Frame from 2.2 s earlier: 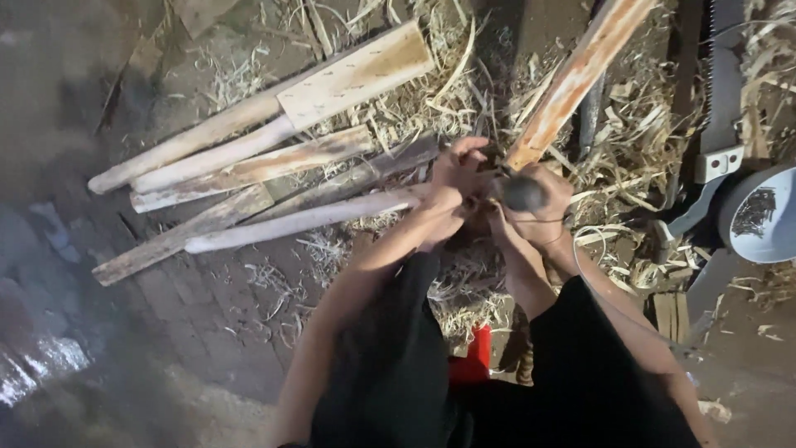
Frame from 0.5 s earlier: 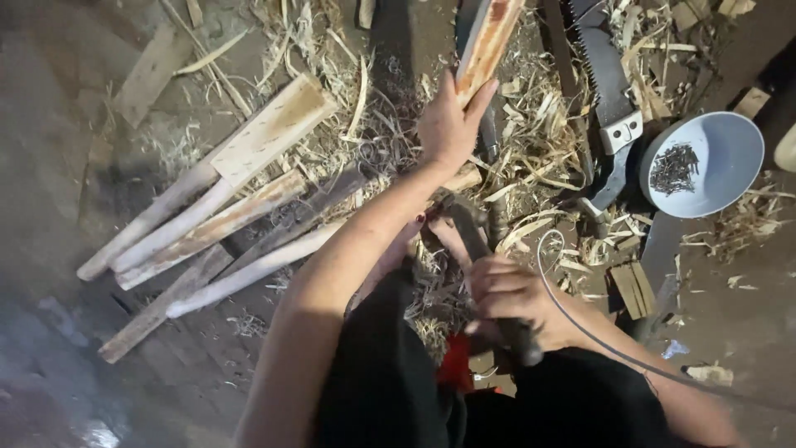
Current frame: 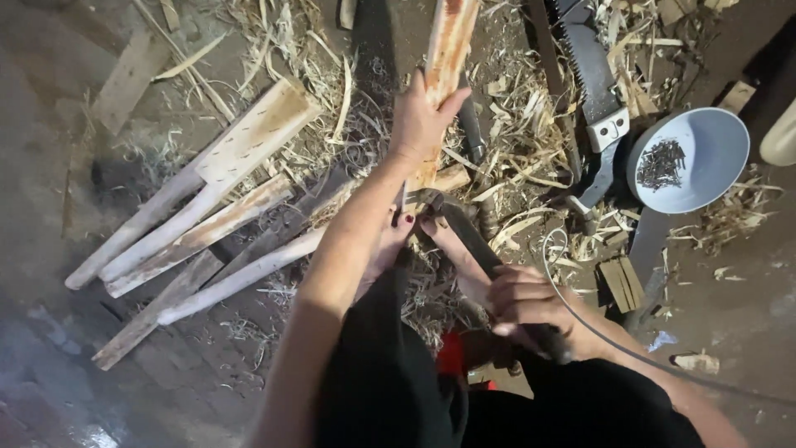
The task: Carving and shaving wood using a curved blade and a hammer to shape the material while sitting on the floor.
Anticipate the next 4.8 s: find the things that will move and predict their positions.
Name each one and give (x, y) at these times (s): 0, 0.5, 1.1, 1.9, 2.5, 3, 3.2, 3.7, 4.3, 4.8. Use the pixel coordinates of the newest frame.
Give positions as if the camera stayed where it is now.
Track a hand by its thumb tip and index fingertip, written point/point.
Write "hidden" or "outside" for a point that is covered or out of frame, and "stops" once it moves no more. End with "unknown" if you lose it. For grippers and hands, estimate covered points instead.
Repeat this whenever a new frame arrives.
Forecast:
orange-stained wooden plank: (445, 68) (457, 51) (457, 51) (457, 51) (457, 51) (457, 51) (462, 47) (454, 142) (401, 357) (392, 373)
black-handled hammer: (488, 264) (547, 250) (543, 246) (631, 345) (590, 326) (568, 290) (554, 298) (585, 351) (582, 400) (558, 389)
left hand: (467, 88)/(443, 88) (452, 130)/(429, 101) (469, 169)/(471, 172) (548, 209)/(546, 194) (784, 175)/(788, 143) (481, 123)/(450, 107) (464, 136)/(436, 126) (442, 209)/(434, 182) outside/(297, 409) outside
right hand: (499, 334)/(506, 332) (432, 231)/(429, 231) (527, 279)/(513, 261) (637, 396)/(627, 386) (596, 335)/(592, 306) (577, 276)/(568, 271) (553, 261)/(551, 255) (578, 315)/(583, 306) (572, 392)/(615, 361) (535, 384)/(545, 351)

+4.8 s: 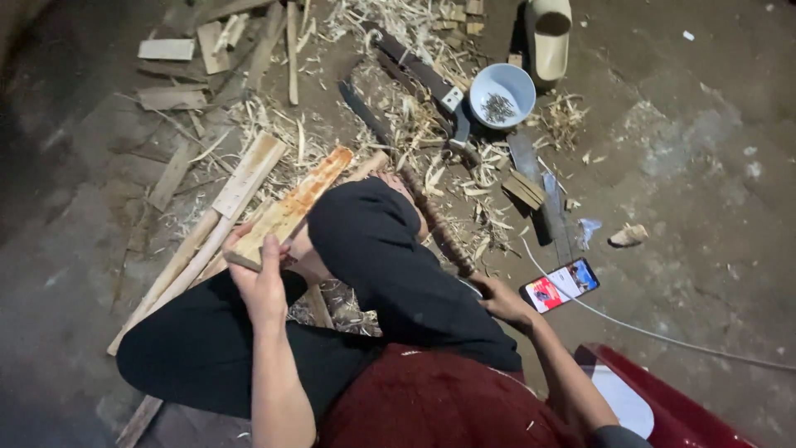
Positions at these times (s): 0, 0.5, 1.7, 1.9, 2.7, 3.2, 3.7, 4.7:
orange-stained wooden plank: (294, 207) (270, 221) (232, 219) (236, 219) (240, 233) (252, 230) (241, 229) (196, 258)
black-handled hammer: (504, 314) (509, 332) (418, 184) (433, 187) (452, 180) (452, 180) (452, 180) hidden
long-handled curved billhook: (414, 189) (414, 189) (414, 189) (414, 189) (430, 209) (405, 174) (364, 162) (394, 212)
left hand: (269, 233)/(245, 224) (244, 253)/(217, 234) (245, 265)/(214, 232) (240, 267)/(209, 237) (193, 259)/(190, 245) (202, 256)/(197, 243) (182, 248)/(186, 238) (61, 317)/(99, 286)
right hand: (470, 303)/(464, 276) (484, 320)/(486, 316) (418, 186)/(415, 175) (454, 204)/(457, 199) (438, 233)/(444, 218) (400, 198)/(410, 189) (368, 216)/(366, 193) (415, 312)/(390, 259)

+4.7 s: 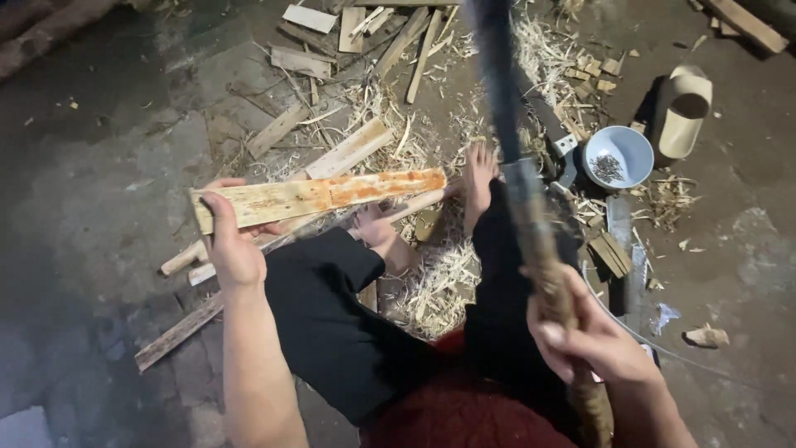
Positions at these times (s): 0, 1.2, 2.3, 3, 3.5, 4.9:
orange-stained wooden plank: (321, 195) (328, 193) (355, 198) (360, 206) (355, 203) (368, 246)
long-handled curved billhook: (537, 230) (449, 229) (467, 252) (461, 263) (445, 254) (437, 242)
left hand: (208, 197)/(239, 183) (276, 185)/(280, 185) (247, 190)/(276, 186) (279, 198)/(275, 201) (263, 221)/(279, 211) (359, 237)/(348, 212)
right hand: (545, 333)/(526, 273) (404, 229)/(403, 201) (448, 229)/(449, 224) (446, 241)/(446, 251) (428, 242)/(430, 256) (419, 258)/(422, 200)

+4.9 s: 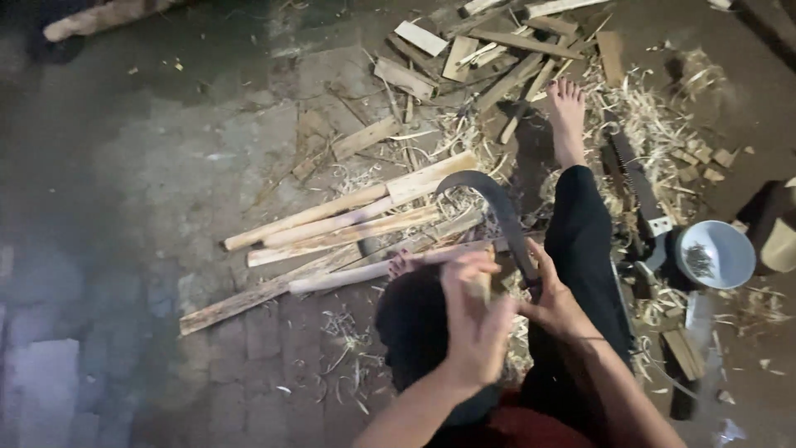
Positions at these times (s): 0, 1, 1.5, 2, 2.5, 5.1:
orange-stained wooden plank: (479, 292) (590, 286) (599, 282) (597, 262) (619, 239) (633, 266)
long-handled curved billhook: (537, 292) (553, 260) (557, 253) (563, 250) (589, 254) (593, 265)
left hand: (513, 302)/(500, 270) outside unknown
right hand: (513, 306)/(525, 245) (512, 287)/(506, 270) (533, 285)/(537, 265) (548, 275)/(549, 254) (557, 249)/(559, 229) (565, 248)/(566, 237)

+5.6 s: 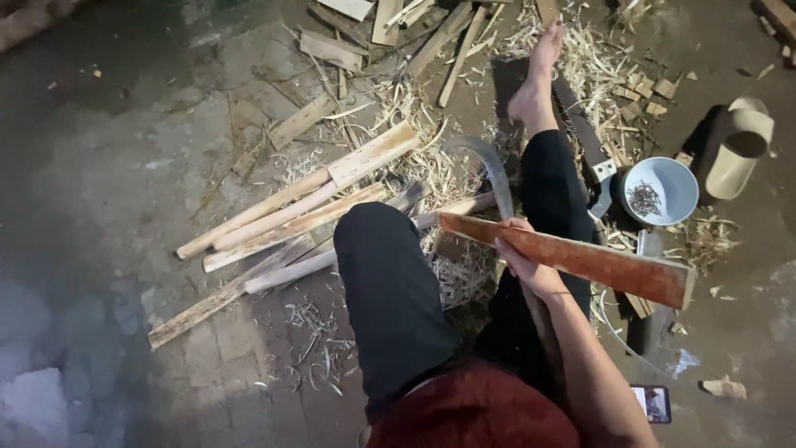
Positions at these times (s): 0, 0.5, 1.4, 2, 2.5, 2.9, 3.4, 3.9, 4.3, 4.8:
orange-stained wooden plank: (566, 256) (472, 287) (354, 257) (362, 256) (359, 256) (359, 258) (354, 260) (357, 257) (360, 249) (338, 248)
long-handled curved billhook: (519, 249) (484, 257) (486, 281) (458, 287) (471, 274) (459, 280) (440, 298) (450, 291) (444, 295) (425, 306)
right hand: (497, 239)/(500, 224) (460, 246)/(451, 229) (465, 259)/(470, 264) (440, 277)/(446, 274) (457, 265)/(462, 264) (446, 274)/(449, 270) (425, 288)/(428, 279) (436, 283)/(438, 280) (425, 289)/(429, 282) (414, 295)/(416, 290)

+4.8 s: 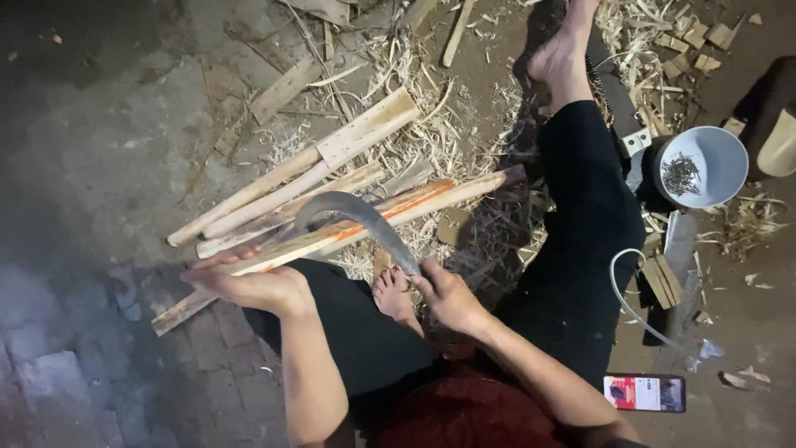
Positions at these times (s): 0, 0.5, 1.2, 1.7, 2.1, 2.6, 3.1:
orange-stained wooden plank: (330, 236) (378, 235) (326, 271) (308, 272) (326, 282) (378, 255) (356, 270)
long-handled curved billhook: (430, 289) (486, 254) (488, 247) (472, 243) (469, 241) (483, 238) (486, 250)
left hand: (189, 273)/(221, 264) (338, 295)/(362, 219) (275, 279)/(312, 268) (282, 265)/(303, 277) (303, 297)/(332, 288) (346, 284)/(357, 280) (323, 335)/(348, 307)
right hand: (418, 278)/(421, 271) (469, 233)/(470, 241) (467, 218)/(466, 226) (452, 220)/(451, 226) (450, 227)/(463, 219) (471, 225)/(469, 230) (471, 235)/(468, 237)

